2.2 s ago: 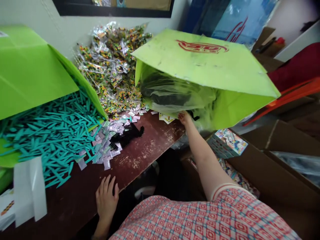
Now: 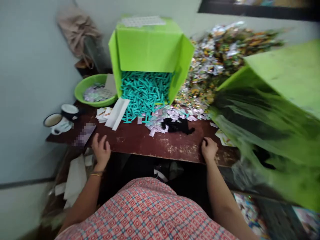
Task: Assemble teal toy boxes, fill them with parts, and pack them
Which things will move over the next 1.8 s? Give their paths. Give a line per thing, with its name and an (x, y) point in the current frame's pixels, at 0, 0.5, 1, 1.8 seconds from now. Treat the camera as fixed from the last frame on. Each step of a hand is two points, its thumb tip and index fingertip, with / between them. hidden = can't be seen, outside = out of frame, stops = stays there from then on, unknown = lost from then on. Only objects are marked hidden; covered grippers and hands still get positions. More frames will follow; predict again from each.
left hand: (107, 142)/(105, 136) (135, 150)/(139, 141) (166, 155)/(170, 145) (166, 157)/(171, 146)
right hand: (204, 140)/(202, 137) (206, 139)/(207, 135) (230, 182)/(224, 174) (234, 234)/outside

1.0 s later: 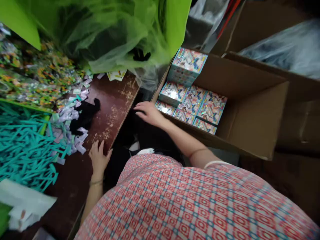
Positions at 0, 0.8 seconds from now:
right hand: (136, 112)/(135, 109) (177, 118)/(182, 115)

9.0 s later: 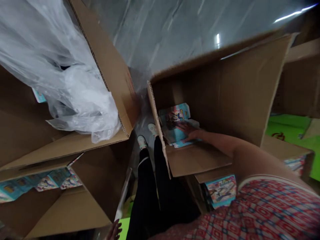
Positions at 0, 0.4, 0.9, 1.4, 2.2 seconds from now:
stack of flat teal box blanks: (178, 125) (177, 124) (175, 118) (179, 123) (180, 123)
left hand: (123, 223)/(121, 221) (122, 218)/(123, 216) (123, 213)/(124, 211) (131, 215)/(133, 212) (128, 212)/(130, 213)
right hand: (181, 138)/(176, 128) (181, 139)/(173, 130) (175, 123)/(172, 115) (179, 138)/(172, 134) (180, 135)/(171, 126)

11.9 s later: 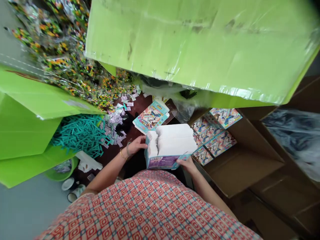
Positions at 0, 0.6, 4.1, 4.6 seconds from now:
stack of flat teal box blanks: (169, 147) (161, 139) (134, 153) (154, 136)
smaller stack of flat teal box blanks: (151, 117) (151, 117) (152, 126) hidden
left hand: (152, 140)/(152, 143) (133, 113)/(138, 119) (131, 159)/(126, 156) (145, 141)/(140, 138)
right hand: (175, 160)/(174, 149) (170, 143)/(169, 136) (153, 124)/(157, 120) (161, 135)/(162, 132)

